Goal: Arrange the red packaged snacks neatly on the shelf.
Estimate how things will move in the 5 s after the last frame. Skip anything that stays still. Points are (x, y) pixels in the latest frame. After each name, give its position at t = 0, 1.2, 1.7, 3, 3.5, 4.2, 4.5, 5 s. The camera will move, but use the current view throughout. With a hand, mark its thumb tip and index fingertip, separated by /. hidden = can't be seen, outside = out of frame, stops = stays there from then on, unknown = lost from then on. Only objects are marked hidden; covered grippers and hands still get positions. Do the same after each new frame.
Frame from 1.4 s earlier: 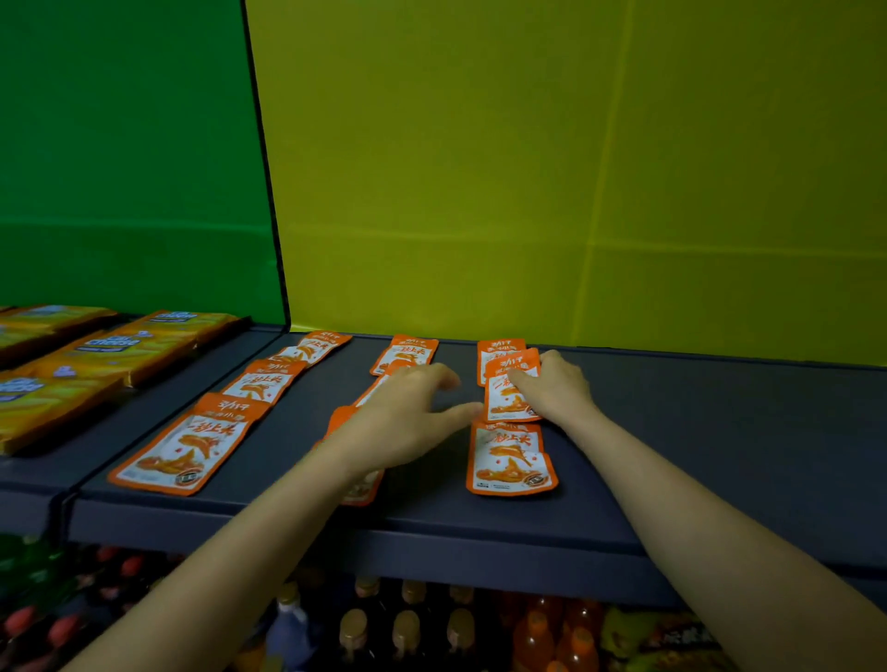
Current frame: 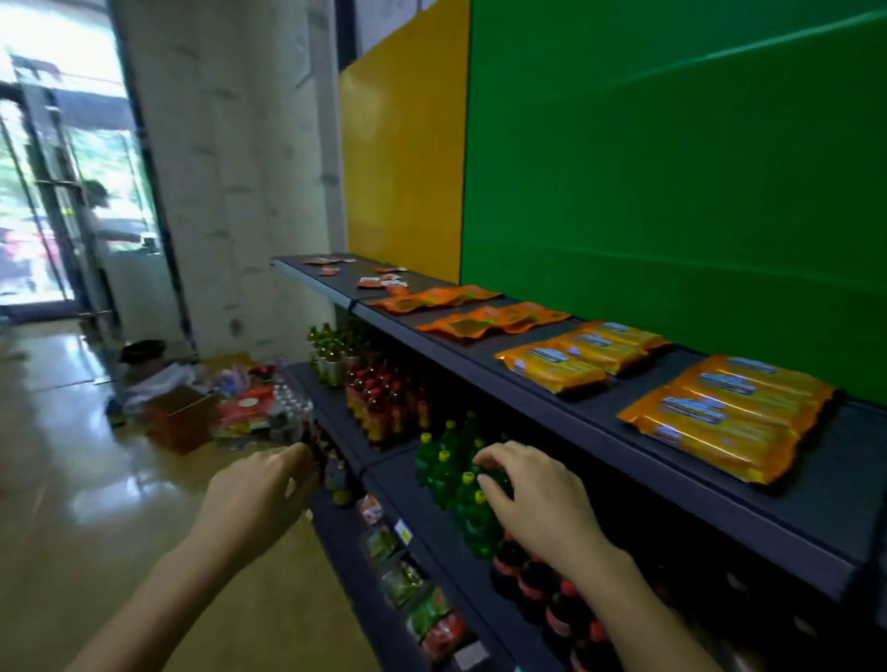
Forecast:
red and white snack packet: hidden (371, 284) (371, 284) (365, 282) (368, 270) (393, 280) (394, 278) (330, 256)
red and white snack packet: hidden (378, 274) (378, 274) (378, 274) (378, 274) (399, 290) (405, 277) (340, 256)
red and white snack packet: hidden (343, 269) hidden (393, 297) (396, 288) (407, 284) (406, 280) (393, 263)
red and white snack packet: hidden (412, 293) (412, 293) (412, 293) (404, 308) (411, 308) (409, 305) (396, 281)
left hand: (321, 465)/(313, 465) (234, 340)/(234, 334) (278, 286)/(279, 286) (364, 276)/(366, 268) (368, 263)/(370, 260) (395, 275)/(390, 266) (394, 277)/(395, 272) (334, 249)/(339, 253)
right hand: (475, 458)/(468, 441) (308, 310)/(311, 301) (342, 273)/(347, 269) (382, 275)/(404, 276) (376, 281)/(396, 284) (385, 277)/(408, 279) (384, 274)/(405, 275) (368, 251)/(391, 258)

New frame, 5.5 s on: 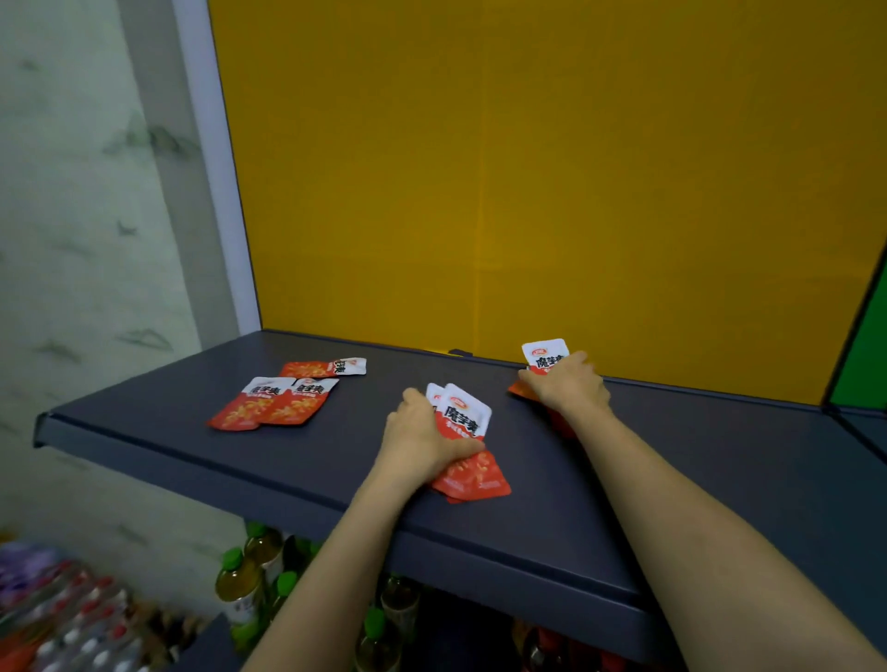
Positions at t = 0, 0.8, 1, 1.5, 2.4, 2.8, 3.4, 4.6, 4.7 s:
red and white snack packet: (466, 439) (445, 404) (510, 409) outside hidden hidden hidden hidden hidden
red and white snack packet: (439, 409) (467, 423) (543, 432) outside hidden hidden hidden hidden hidden
red and white snack packet: (552, 371) (571, 371) (672, 403) hidden hidden hidden hidden hidden hidden
red and white snack packet: (561, 413) (599, 397) (712, 456) hidden hidden hidden hidden hidden hidden
red and white snack packet: (468, 478) (480, 444) (553, 450) outside hidden hidden hidden hidden hidden
red and white snack packet: (525, 387) (616, 443) (741, 512) hidden hidden hidden hidden hidden hidden
left hand: (481, 437)/(431, 409) (467, 401)/(469, 396) (532, 402)/(535, 394) outside unknown
right hand: (520, 369)/(576, 360) (545, 371)/(564, 384) (662, 343)/(652, 402) unknown

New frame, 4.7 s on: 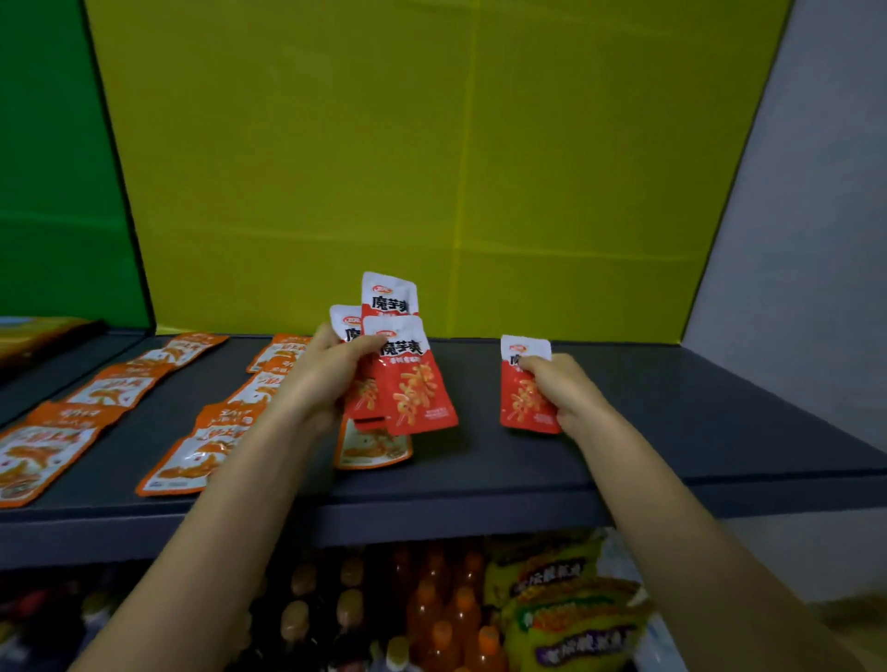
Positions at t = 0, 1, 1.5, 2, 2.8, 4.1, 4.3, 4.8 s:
red and white snack packet: (409, 376) (414, 374) (453, 383) (497, 391) (489, 385) stops
red and white snack packet: (358, 367) (369, 364) (403, 381) (377, 376) (413, 409) (437, 364) (507, 365) (579, 327)
red and white snack packet: (528, 384) (471, 358) stops
red and white snack packet: (391, 305) (406, 311) (433, 317) (387, 321) (437, 354) (508, 439) (524, 432) (524, 432)
red and white snack packet: hidden hidden hidden (406, 393) (443, 442) (443, 412) (482, 339) (556, 332)
red and white snack packet: hidden hidden hidden hidden hidden hidden (513, 423) (583, 366)
left hand: (391, 337)/(386, 325) (397, 339)/(401, 334) (427, 332)/(437, 334) (378, 322)/(383, 321) (424, 350)/(429, 348) (446, 333)/(441, 337) (511, 334)/(491, 332) (521, 327)/(531, 327)
right hand: (518, 358)/(514, 369) (474, 318)/(496, 334) (436, 355)/(445, 343) (487, 373)/(503, 371) (464, 322)/(463, 352) (509, 384)/(515, 388) (514, 338)/(514, 366) (575, 321)/(573, 330)

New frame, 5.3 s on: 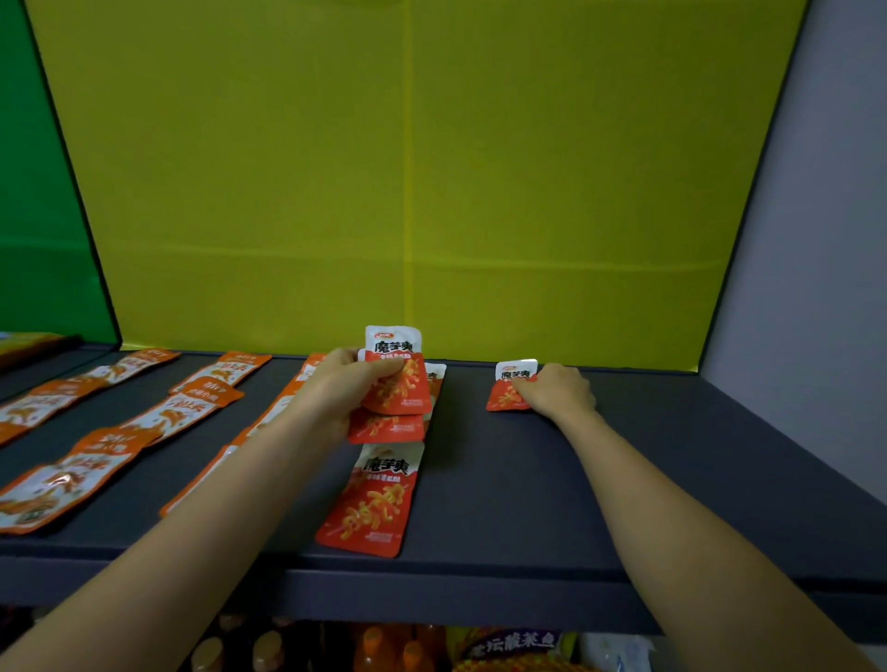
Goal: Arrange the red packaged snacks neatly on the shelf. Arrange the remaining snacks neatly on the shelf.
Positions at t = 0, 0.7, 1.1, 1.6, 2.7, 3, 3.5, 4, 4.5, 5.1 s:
red and white snack packet: (395, 371) (503, 405) (594, 387) (553, 419) (497, 478) hidden hidden hidden hidden hidden
red and white snack packet: (387, 420) (487, 462) (555, 507) (577, 514) (531, 547) hidden hidden hidden hidden hidden
left hand: (406, 363)/(404, 365) (510, 390)/(491, 378) (551, 454)/(524, 413) (562, 456)/(514, 451) outside unknown
right hand: (517, 376)/(541, 378) (494, 379)/(511, 407) (587, 356)/(595, 377) (543, 385)/(546, 403) (163, 470)/(155, 465) outside outside outside outside outside

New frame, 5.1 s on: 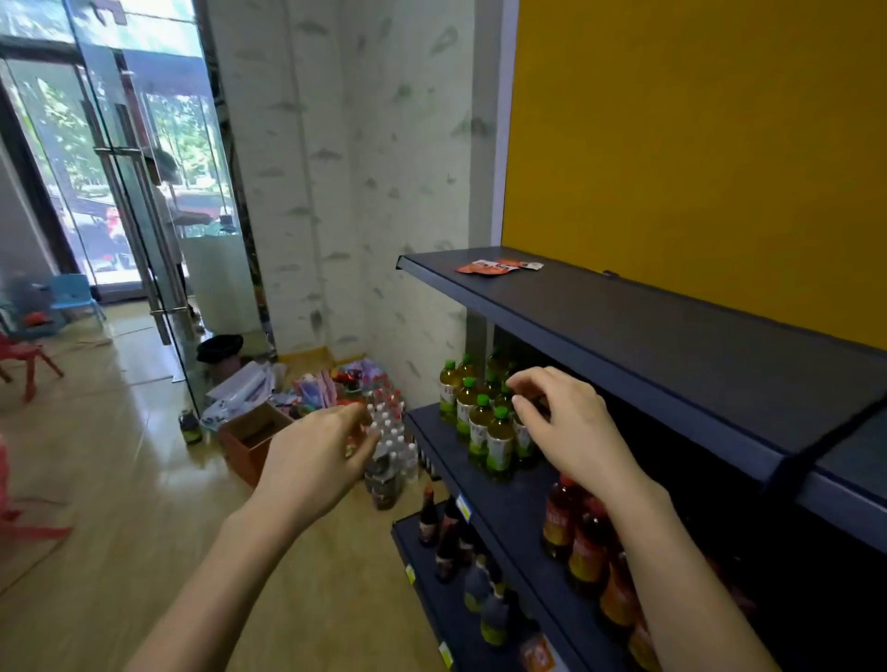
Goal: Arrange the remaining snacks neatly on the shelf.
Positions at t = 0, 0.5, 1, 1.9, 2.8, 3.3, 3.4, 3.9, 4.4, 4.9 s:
red and white snack packet: (477, 267) (477, 267) (475, 266) (527, 268) (543, 289) (664, 535) (696, 665) hidden hidden hidden
red and white snack packet: (495, 269) (495, 269) (492, 269) (537, 283) (545, 322) outside outside hidden hidden hidden
red and white snack packet: (521, 265) (521, 265) (521, 265) (531, 265) (532, 295) (630, 554) outside hidden hidden hidden
left hand: (383, 423)/(372, 422) (409, 282)/(404, 283) (469, 249)/(454, 258) (516, 262)/(515, 256) (522, 278)/(527, 270) (621, 507)/(657, 512) (650, 634)/(693, 652) unknown
right hand: (514, 391)/(505, 379) (491, 272)/(493, 268) (493, 252)/(506, 261) (523, 271)/(537, 274) (550, 310)/(567, 309) outside outside unknown

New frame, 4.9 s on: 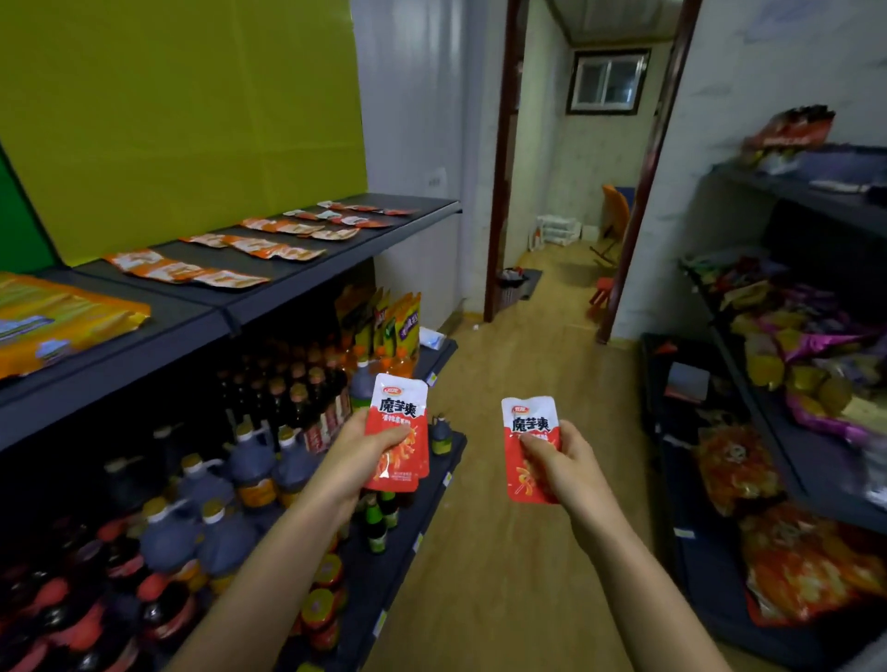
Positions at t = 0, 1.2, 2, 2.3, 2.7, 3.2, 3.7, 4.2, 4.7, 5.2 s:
red and white snack packet: (395, 432) (447, 241) (398, 170) (379, 170) (375, 179) (385, 178) (403, 177) (393, 181) (382, 197) (382, 203)
red and white snack packet: (532, 449) (503, 242) (440, 180) (406, 183) (384, 186) (393, 177) stops
red and white snack packet: (420, 441) (451, 256) (395, 181) (377, 181) (371, 192) (363, 180) (389, 194) (406, 212) stops
left hand: (409, 426)/(405, 409) (454, 236)/(446, 232) (402, 167)/(402, 163) (385, 167)/(378, 165) (378, 176)/(374, 175) (387, 176)/(385, 175) (406, 179)/(397, 178) (418, 192)/(399, 189) (420, 191)/(406, 198) (419, 191)/(404, 195)
right hand: (522, 430)/(523, 426) (497, 242)/(493, 240) (420, 187)/(417, 186) (387, 193)/(388, 192) (367, 193)/(366, 196) (365, 168)/(363, 184) (396, 172)/(397, 175) (390, 172)/(385, 178) (377, 186)/(375, 194) (378, 191)/(373, 192)

